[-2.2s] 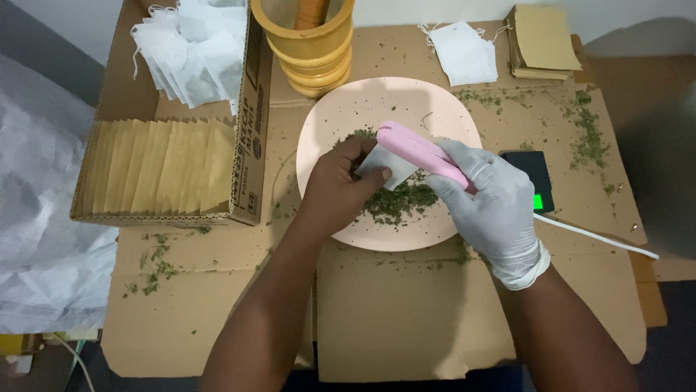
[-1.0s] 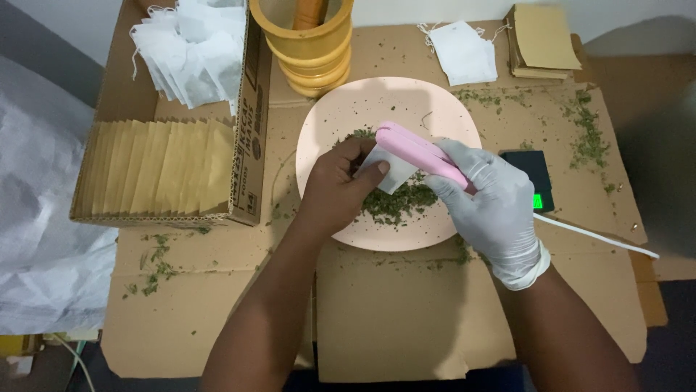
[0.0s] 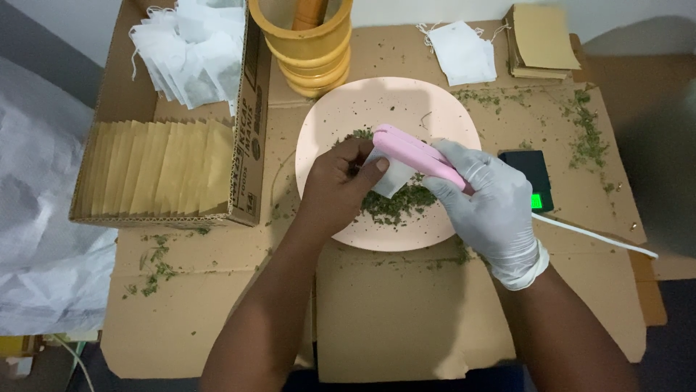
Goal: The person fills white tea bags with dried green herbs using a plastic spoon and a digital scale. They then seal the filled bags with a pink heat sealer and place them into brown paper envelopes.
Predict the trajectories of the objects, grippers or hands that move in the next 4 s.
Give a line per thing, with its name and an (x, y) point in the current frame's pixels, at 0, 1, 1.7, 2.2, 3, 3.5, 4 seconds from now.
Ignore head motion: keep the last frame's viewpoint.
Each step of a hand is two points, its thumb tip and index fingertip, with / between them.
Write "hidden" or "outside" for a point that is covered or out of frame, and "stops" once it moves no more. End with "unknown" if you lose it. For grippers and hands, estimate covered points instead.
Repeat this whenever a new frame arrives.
pink heat sealer: (430, 161) (549, 119) (537, 131) (544, 134) (554, 126) stops
filled white tea bag: (389, 173) (386, 159) (321, 228) (322, 239) (338, 249) stops
brown paper envelope: (543, 37) (543, 37) (543, 37) (543, 37) (543, 37) (537, 31) (518, 44)
left hand: (382, 162)/(387, 153) (371, 153)/(376, 151) (309, 225)/(312, 218) (311, 236)/(295, 252) (412, 135)/(407, 112) (394, 112)/(393, 101) (397, 116)/(394, 102)
right hand: (430, 174)/(435, 144) (541, 131)/(556, 121) (550, 121)/(557, 130) (563, 120)/(572, 140) (571, 89)/(565, 64) (540, 68)/(529, 67) (569, 44)/(554, 24)

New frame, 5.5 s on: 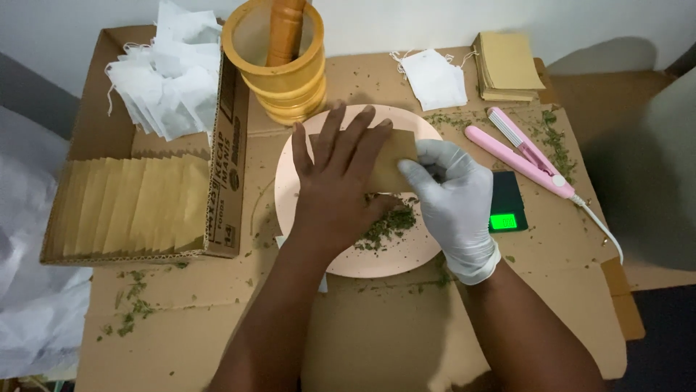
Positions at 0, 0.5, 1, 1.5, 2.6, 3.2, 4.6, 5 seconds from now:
brown paper envelope: (375, 160) (379, 163) (383, 167) (384, 168) (385, 158) (402, 153) (396, 188) (390, 184)
left hand: (398, 201)/(386, 131) (394, 190)/(382, 128) (398, 194)/(386, 132) (387, 202)/(389, 134) (406, 206)/(394, 134) (402, 185)/(396, 164) (385, 177)/(385, 142) (376, 180)/(380, 163)
right hand: (407, 163)/(410, 154) (409, 166)/(404, 153) (413, 169)/(402, 155) (418, 166)/(425, 158) (426, 169)/(429, 168) (408, 172)/(415, 166) (399, 183)/(400, 183) (417, 183)/(405, 187)

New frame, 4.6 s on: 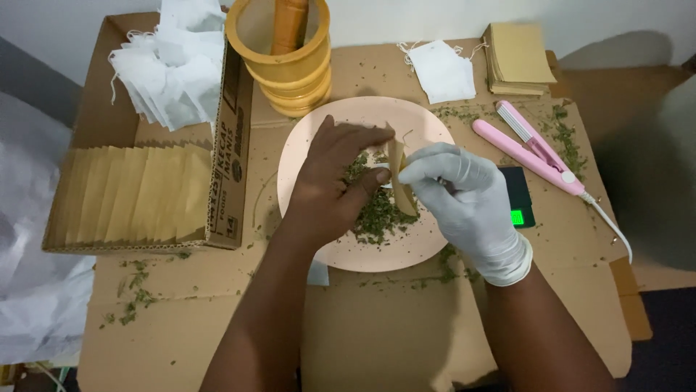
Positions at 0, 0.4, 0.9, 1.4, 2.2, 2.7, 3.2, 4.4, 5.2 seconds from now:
brown paper envelope: (400, 180) (394, 175) (391, 164) (397, 162) (399, 159) (398, 168) (394, 170) (382, 187) (381, 192)
left hand: (389, 168)/(390, 131) (379, 171)/(384, 153) (379, 156)/(386, 149) (390, 160)/(395, 152) (380, 159)/(384, 157) (352, 160)/(368, 156) (323, 161)/(337, 150) (330, 193)/(379, 141) (378, 217)/(396, 144)
right hand: (404, 174)/(404, 174) (422, 175)/(409, 178) (399, 176)/(403, 161) (399, 174)/(405, 161) (398, 187)/(400, 169) (408, 183)/(402, 179) (415, 188)/(408, 136) (438, 183)/(409, 129) (404, 176)/(405, 133)

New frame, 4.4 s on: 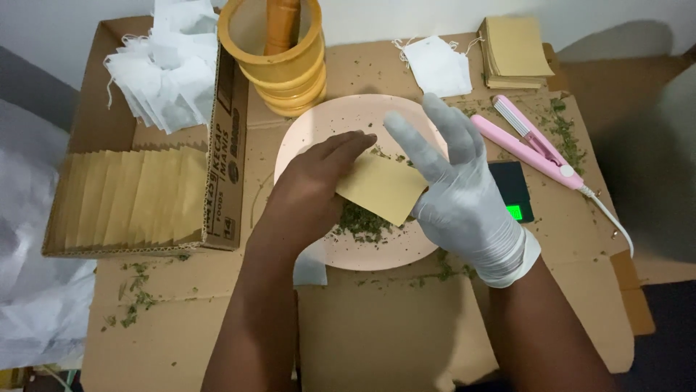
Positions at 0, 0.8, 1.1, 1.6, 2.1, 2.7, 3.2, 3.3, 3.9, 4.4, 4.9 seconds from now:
brown paper envelope: (375, 185) (374, 190) (358, 172) (367, 179) (380, 193) (383, 160) (377, 157) (377, 156) (369, 152) (343, 172) (340, 176)
left hand: (325, 192)/(372, 139) (372, 215)/(388, 142) (361, 197)/(368, 125) (359, 204)/(378, 136) (370, 221)/(394, 145) (323, 161)/(336, 151) (312, 154)/(324, 142) (311, 154)/(324, 138) (309, 155)/(302, 106) (330, 148)/(303, 91) (320, 144)/(309, 101)
right hand: (432, 180)/(400, 127) (397, 174)/(395, 131) (403, 167)/(388, 181) (406, 176)/(395, 195) (426, 189)/(429, 213) (414, 172)/(386, 163) (401, 174)/(385, 155) (392, 180)/(389, 156) (389, 184)/(392, 148) (368, 203)/(361, 171) (357, 209)/(349, 176)

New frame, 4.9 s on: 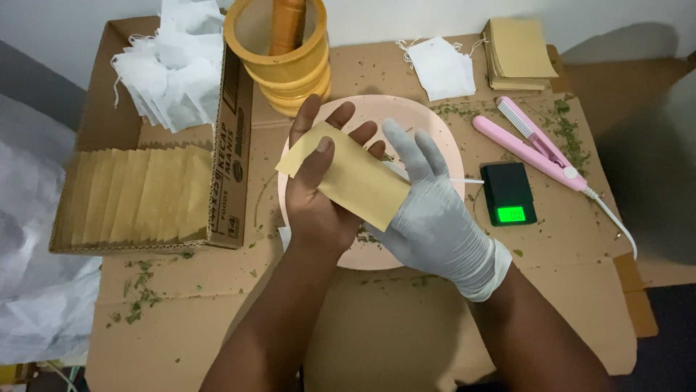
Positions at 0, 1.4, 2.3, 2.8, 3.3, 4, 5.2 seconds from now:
filled white tea bag: (286, 236) (286, 236) (286, 236) (286, 236) (288, 252) (395, 163) (368, 169)
brown paper envelope: (346, 175) (316, 178) (303, 171) (280, 161) (285, 159) (345, 171) (350, 175)
left hand: (327, 143)/(316, 101) (334, 205)/(325, 136) (327, 196)/(307, 130) (310, 188)/(274, 120) (309, 188)/(277, 118) (353, 195)/(330, 133) (350, 204)/(330, 138)
right hand: (362, 208)/(355, 175) (414, 163)/(385, 158) (392, 176)/(400, 154) (300, 226)/(306, 206) (316, 234)/(310, 228) (431, 143)/(429, 139) (399, 139)/(399, 152)

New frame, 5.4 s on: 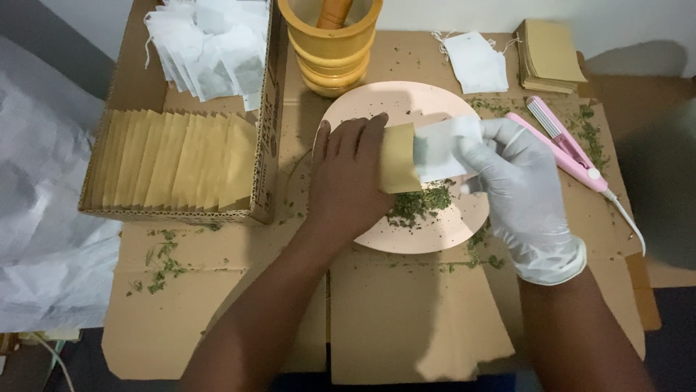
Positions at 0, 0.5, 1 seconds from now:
filled white tea bag: (440, 150) (432, 155) (429, 160)
right hand: (460, 139)/(458, 139) (444, 152)/(453, 145) (440, 154)/(453, 160)

